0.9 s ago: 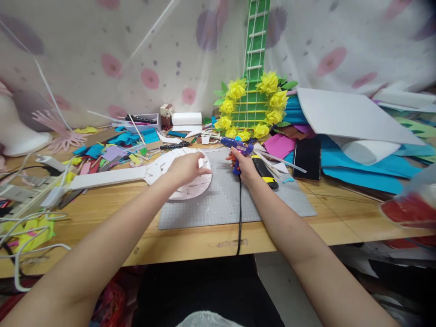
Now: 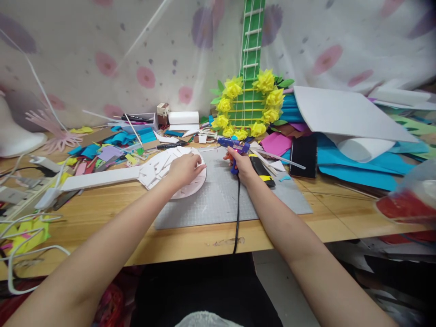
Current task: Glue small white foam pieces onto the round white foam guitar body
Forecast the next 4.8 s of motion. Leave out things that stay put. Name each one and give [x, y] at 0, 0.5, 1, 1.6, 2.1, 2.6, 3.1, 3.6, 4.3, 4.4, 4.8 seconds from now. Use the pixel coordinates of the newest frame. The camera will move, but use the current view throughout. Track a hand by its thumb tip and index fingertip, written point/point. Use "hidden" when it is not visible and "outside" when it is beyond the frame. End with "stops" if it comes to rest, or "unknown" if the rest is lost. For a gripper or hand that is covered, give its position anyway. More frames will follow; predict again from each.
blue hot glue gun: [235, 147] [234, 148] [235, 148] [238, 147] [238, 147] [242, 146] [239, 146] [226, 146] [210, 154] stops
small squarish white foam piece: hidden hidden hidden hidden hidden hidden hidden [170, 139] [174, 148] [175, 149] [178, 150]
left hand: [204, 165]/[198, 166] [198, 171]/[202, 172] [199, 172]/[202, 173] [190, 157]/[193, 155] [156, 149]/[155, 149] [196, 143]/[192, 140] [206, 139]/[201, 131] [170, 140]/[169, 139] [174, 149]/[176, 146] [176, 149]/[176, 147] [177, 149]/[179, 152]
right hand: [227, 147]/[227, 153] [227, 147]/[227, 154] [227, 147]/[227, 154] [231, 145]/[231, 153] [231, 145]/[231, 153] [234, 144]/[233, 150] [231, 146]/[230, 151] [218, 147]/[217, 155] [201, 156]/[203, 165] stops

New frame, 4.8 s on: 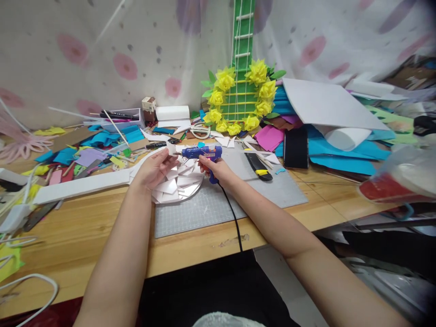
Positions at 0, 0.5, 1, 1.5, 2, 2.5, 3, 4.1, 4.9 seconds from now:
blue hot glue gun: [207, 153] [208, 152] [210, 151] [209, 154] [208, 153] [212, 150] [211, 153] [231, 143] [230, 143]
small squarish white foam piece: [172, 149] [174, 150] [174, 152] [172, 152] [173, 152] [176, 155] [173, 150] [184, 151] [184, 154]
left hand: [170, 148]/[173, 152] [175, 151]/[176, 152] [175, 153]/[176, 153] [171, 150]/[174, 151] [175, 152]/[176, 152] [178, 155]/[178, 154] [173, 150]/[173, 151] [184, 155]/[185, 148] [187, 160]/[187, 152]
right hand: [198, 156]/[199, 165] [200, 153]/[201, 164] [202, 152]/[204, 163] [201, 156]/[206, 166] [200, 156]/[207, 166] [203, 152]/[207, 163] [202, 157]/[206, 165] [226, 139]/[224, 148] [225, 141]/[223, 149]

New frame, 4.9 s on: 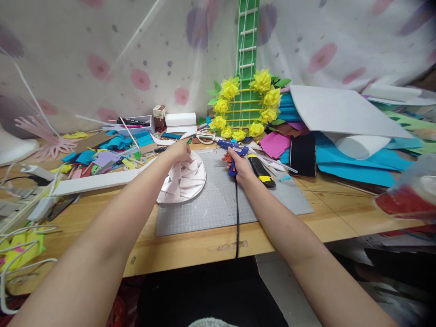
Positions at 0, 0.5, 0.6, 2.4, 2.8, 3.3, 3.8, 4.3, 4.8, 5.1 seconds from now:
blue hot glue gun: [233, 149] [233, 149] [233, 150] [244, 148] [244, 148] [224, 156] stops
thin white foam strip: hidden hidden hidden [213, 139] [214, 138] [187, 147] [190, 148] [191, 149] stops
left hand: [192, 164]/[192, 157] [191, 163]/[191, 155] [191, 163]/[191, 156] [214, 155]/[213, 153] [213, 145]/[213, 145] [190, 154]/[188, 153] [193, 155]/[190, 155] stops
right hand: [228, 146]/[227, 155] [227, 147]/[225, 155] [227, 147]/[225, 155] [237, 145]/[238, 152] [238, 144]/[238, 151] [218, 160]/[217, 165] [213, 163]/[216, 169] stops

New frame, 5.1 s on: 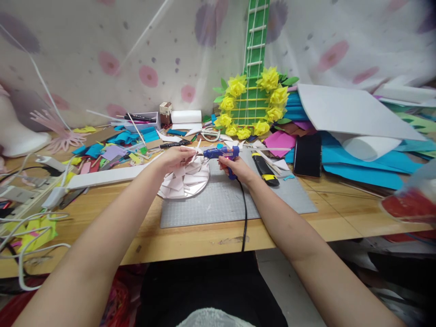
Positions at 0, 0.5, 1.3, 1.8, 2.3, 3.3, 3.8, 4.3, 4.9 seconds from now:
blue hot glue gun: [225, 153] [228, 151] [230, 151] [231, 150] stops
thin white foam strip: [198, 147] [199, 150] [198, 151] [198, 151] [198, 152] [152, 157] stops
left hand: [199, 154]/[197, 154] [199, 156]/[197, 156] [198, 157]/[197, 157] [198, 158]/[197, 158] [197, 160]/[196, 158] [158, 163]/[156, 162] [154, 157]/[155, 154] [156, 161]/[157, 158] [155, 157]/[157, 156]
right hand: [218, 157]/[220, 163] [221, 154]/[222, 161] [222, 152]/[224, 159] [223, 152]/[225, 159] [224, 150]/[226, 158] stops

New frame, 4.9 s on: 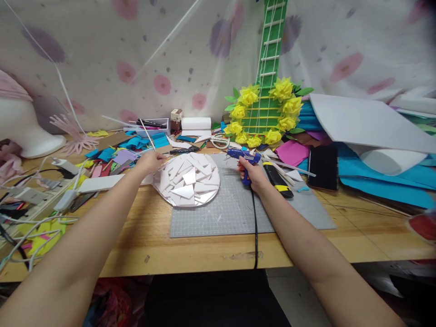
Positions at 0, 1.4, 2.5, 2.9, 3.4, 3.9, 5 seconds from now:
blue hot glue gun: [246, 157] [269, 154] [269, 154] [276, 151] [273, 152] [260, 148] [233, 162]
tapered white foam piece: hidden hidden hidden [253, 152] [233, 149] [216, 150] [197, 151]
flat triangular white foam piece: hidden [246, 151] [241, 158] [239, 159] [237, 159] [233, 160] [233, 160]
left hand: [165, 162]/[166, 161] [240, 157]/[242, 152] [244, 171]/[242, 167] [256, 161]/[255, 157] [237, 153]/[235, 151] [214, 149]/[218, 151] [199, 151]/[195, 151]
right hand: [239, 157]/[239, 164] [262, 150]/[261, 157] [263, 149]/[260, 158] [272, 148]/[269, 155] [269, 146]/[264, 154] [256, 149]/[249, 153] [226, 165]/[229, 174]

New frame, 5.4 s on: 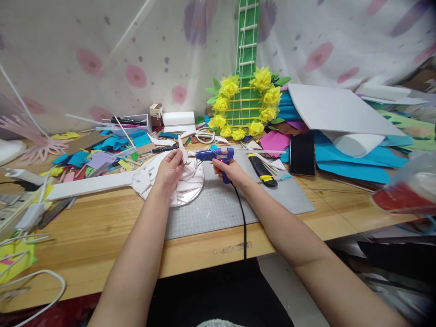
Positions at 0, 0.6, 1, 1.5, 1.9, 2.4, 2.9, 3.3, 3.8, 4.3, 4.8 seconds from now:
blue hot glue gun: [220, 155] [224, 152] [228, 150] [225, 153] [221, 157] [223, 155] [227, 152] [233, 148] [227, 152] [235, 144] [238, 146]
white foam guitar with round body: [169, 179] [169, 179] [169, 179] [169, 179] [169, 179] [169, 179] [169, 179] [169, 179] [169, 179] [187, 172] [196, 173]
tapered white foam piece: [183, 150] [190, 153] [191, 156] [190, 155] [189, 153] [189, 153] [189, 154] [155, 138] [127, 146] [147, 157] [163, 165]
left hand: [183, 149]/[181, 150] [190, 152]/[189, 155] [190, 154]/[191, 157] [190, 152]/[189, 157] [189, 150]/[190, 154] [188, 151]/[190, 155] [189, 151]/[190, 155] [150, 133]/[155, 137] [125, 141]/[125, 146] [150, 155]/[151, 156] [171, 159]/[163, 160]
right hand: [212, 159]/[216, 169] [216, 155]/[219, 164] [219, 152]/[222, 162] [216, 158]/[220, 165] [213, 162]/[219, 170] [213, 161]/[220, 168] [217, 157]/[221, 165] [229, 147]/[227, 156] [224, 150]/[222, 156] [233, 143]/[231, 149] [234, 143]/[231, 151]

